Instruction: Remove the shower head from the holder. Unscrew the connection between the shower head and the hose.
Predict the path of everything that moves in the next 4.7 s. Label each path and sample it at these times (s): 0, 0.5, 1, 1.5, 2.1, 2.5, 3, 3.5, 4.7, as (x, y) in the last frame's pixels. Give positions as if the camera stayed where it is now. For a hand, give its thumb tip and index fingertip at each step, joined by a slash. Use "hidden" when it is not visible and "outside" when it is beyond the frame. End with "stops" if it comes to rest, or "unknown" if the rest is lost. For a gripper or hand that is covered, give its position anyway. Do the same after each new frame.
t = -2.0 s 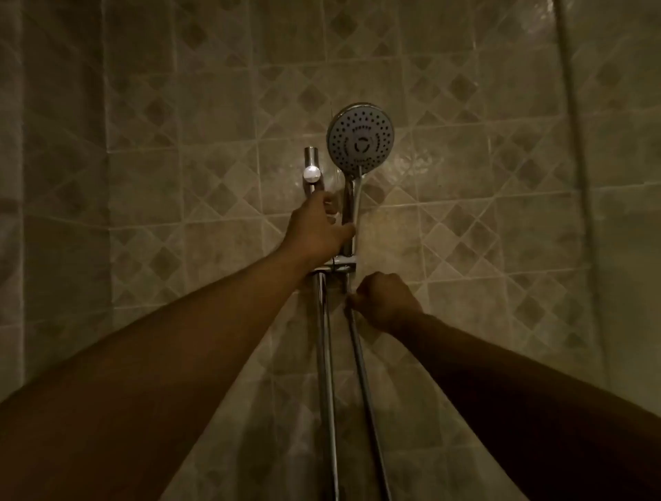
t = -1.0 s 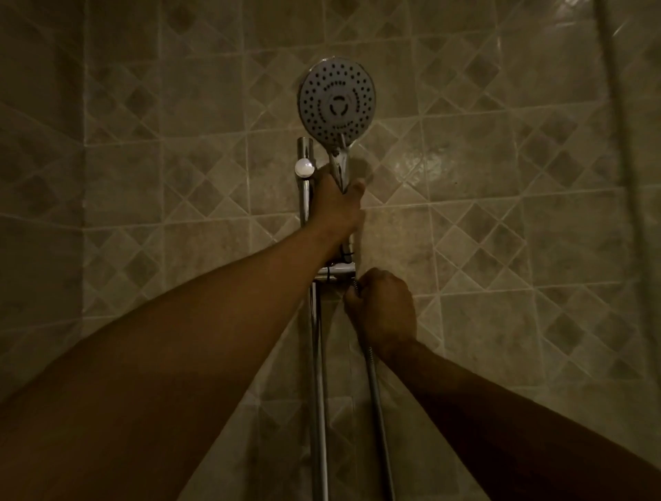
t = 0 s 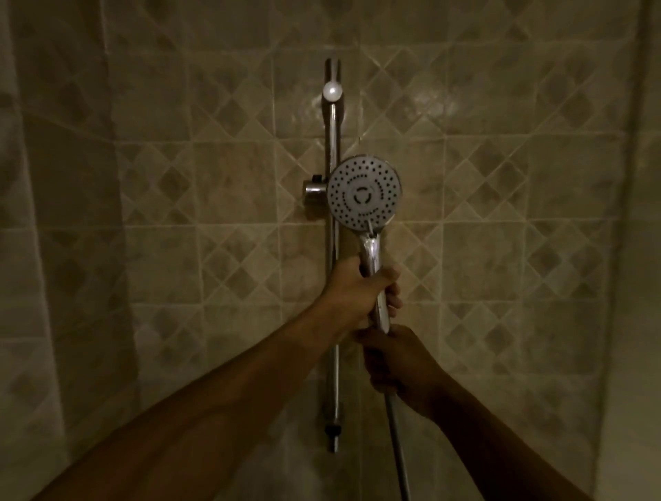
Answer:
chrome handheld shower head: (367, 212) (276, 458) outside outside outside outside outside outside outside
flexible metal shower hose: (396, 439) outside outside outside outside outside outside outside outside
left hand: (394, 270)/(389, 279) (341, 488)/outside outside outside outside outside outside outside outside
right hand: (356, 338)/(369, 344) outside outside outside outside outside outside outside outside

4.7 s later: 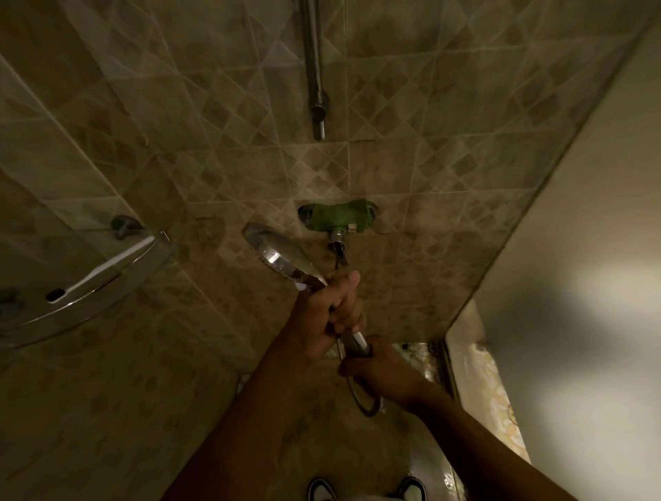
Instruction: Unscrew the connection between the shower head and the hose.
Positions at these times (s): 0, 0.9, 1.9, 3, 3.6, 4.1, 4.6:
chrome handheld shower head: (291, 263) (310, 262) (325, 243) (317, 255) (318, 238) (312, 248) (311, 248)
flexible metal shower hose: (370, 412) (366, 407) (382, 393) hidden (364, 406) (377, 400) (380, 403)
left hand: (357, 274)/(337, 302) (365, 279)/(367, 301) (350, 304)/(354, 285) (360, 286)/(347, 293) (369, 268)/(356, 289) (363, 262)/(346, 287) (361, 277)/(354, 277)
right hand: (339, 369)/(356, 371) (342, 375)/(358, 371) (347, 354)/(353, 354) (344, 357)/(361, 358) (345, 368)/(358, 362) (338, 353)/(355, 355) (342, 350)/(356, 353)

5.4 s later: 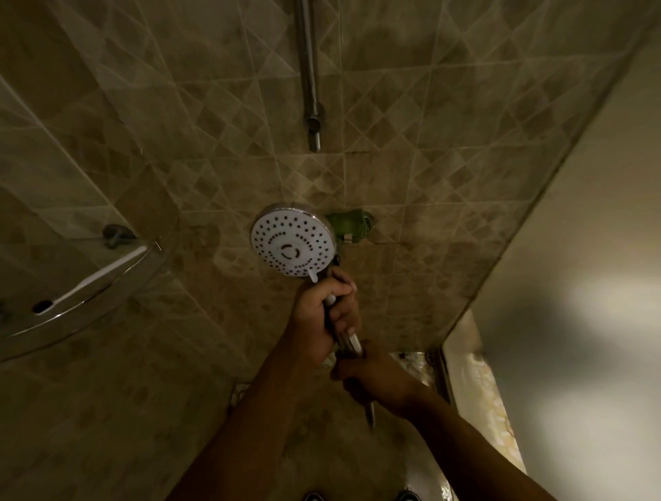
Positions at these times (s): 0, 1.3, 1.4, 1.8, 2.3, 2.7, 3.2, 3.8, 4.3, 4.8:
chrome handheld shower head: (302, 256) (325, 251) (323, 251) (317, 249) (308, 256) (312, 254) (316, 245) (335, 232) (303, 247) (307, 241)
flexible metal shower hose: (371, 421) (372, 408) (372, 407) (372, 408) (364, 421) (363, 419) (362, 418) (361, 398) (370, 407) (349, 401)
left hand: (351, 288)/(350, 289) (358, 271)/(354, 293) (358, 279)/(354, 288) (349, 290)/(355, 288) (358, 263)/(346, 299) (358, 289)/(347, 291) (363, 285)/(367, 288) (359, 268)/(353, 288) (352, 278)/(345, 291) (355, 260)/(343, 287)
right hand: (333, 373)/(353, 371) (338, 359)/(347, 363) (340, 352)/(348, 361) (340, 364)/(355, 362) (335, 370)/(347, 369) (339, 350)/(345, 362) (337, 376)/(356, 364) (333, 349)/(339, 350) (340, 375)/(357, 363) (330, 350)/(340, 354)

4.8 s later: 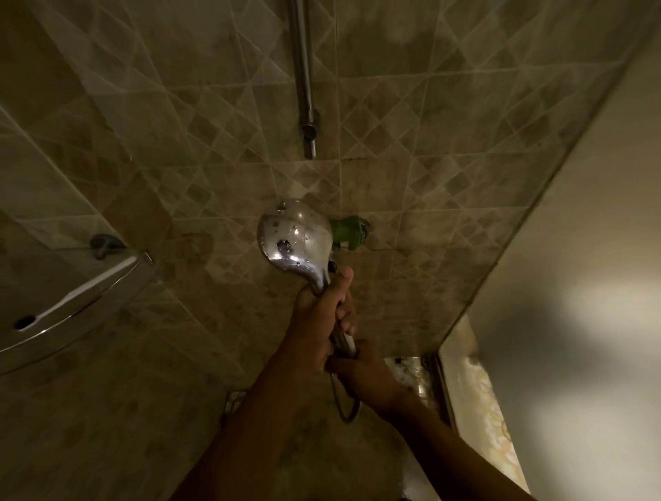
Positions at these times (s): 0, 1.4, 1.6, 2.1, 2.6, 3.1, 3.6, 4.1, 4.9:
chrome handheld shower head: (304, 253) (330, 254) (338, 247) (324, 253) (334, 248) (323, 249) (340, 247) (312, 240) (262, 201)
flexible metal shower hose: (348, 418) (353, 438) (356, 438) (364, 439) (351, 449) (377, 420) (354, 442) (372, 418) (327, 399)
left hand: (353, 272)/(341, 301) (363, 288)/(353, 306) (352, 298)/(357, 297) (369, 299)/(369, 305) (380, 283)/(368, 311) (356, 296)/(359, 296) (355, 290)/(364, 287) (338, 277)/(337, 265) (284, 241)/(284, 231)
right hand: (328, 365)/(338, 369) (329, 363)/(333, 372) (334, 357)/(339, 368) (349, 404)/(364, 385) (340, 397)/(357, 385) (338, 371)/(354, 373) (337, 361)/(342, 367) (333, 344)/(334, 352) (333, 273)/(321, 273)

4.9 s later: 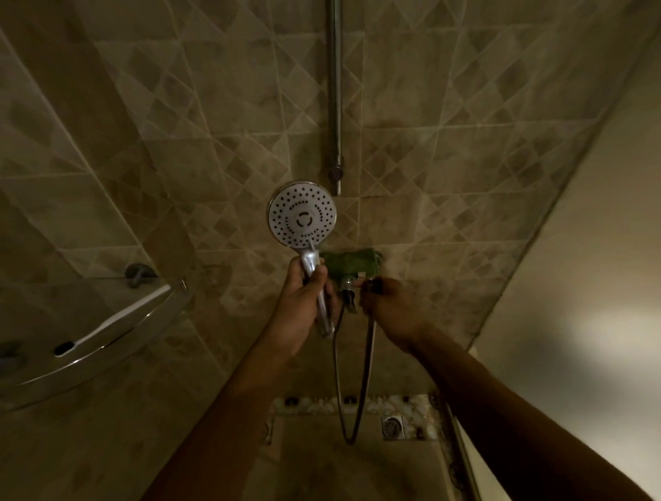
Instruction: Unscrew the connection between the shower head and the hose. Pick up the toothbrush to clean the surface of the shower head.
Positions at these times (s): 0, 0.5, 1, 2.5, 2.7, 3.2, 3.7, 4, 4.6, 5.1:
chrome handheld shower head: (305, 231) (293, 149) outside outside outside outside (180, 28) (121, 199) (25, 358) (29, 358)
flexible metal shower hose: (357, 426) (365, 375) (385, 178) (375, 87) (374, 93) (374, 108) (384, 239) stops
white toothbrush: (114, 318) (114, 318) (114, 318) (114, 318) (114, 318) (114, 318) (114, 318) (114, 318) (101, 327) (94, 305)
left hand: (323, 267)/(324, 258) (311, 177)/(311, 170) outside outside outside outside (204, 85)/(207, 95) (143, 233)/(146, 241) (56, 381)/(64, 391) (58, 380)/(71, 392)
right hand: (364, 298)/(356, 297) (350, 156)/(354, 155) outside outside outside outside (229, 43)/(236, 35) (160, 205)/(162, 194) (126, 317)/(123, 315) (112, 292)/(118, 298)

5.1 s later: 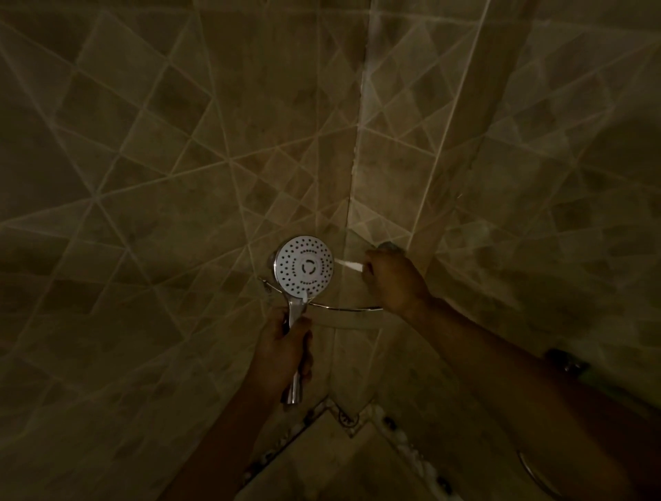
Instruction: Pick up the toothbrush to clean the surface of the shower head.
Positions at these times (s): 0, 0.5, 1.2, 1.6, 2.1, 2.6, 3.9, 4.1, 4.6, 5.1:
chrome handheld shower head: (302, 282) (386, 344) outside outside outside outside outside outside outside outside
white toothbrush: (353, 265) (447, 370) outside outside outside outside outside outside outside outside
left hand: (307, 315)/(306, 327) (385, 384)/(381, 392) outside outside outside outside outside outside outside outside
right hand: (370, 263)/(368, 268) (455, 369)/(447, 398) outside outside outside outside outside outside outside outside

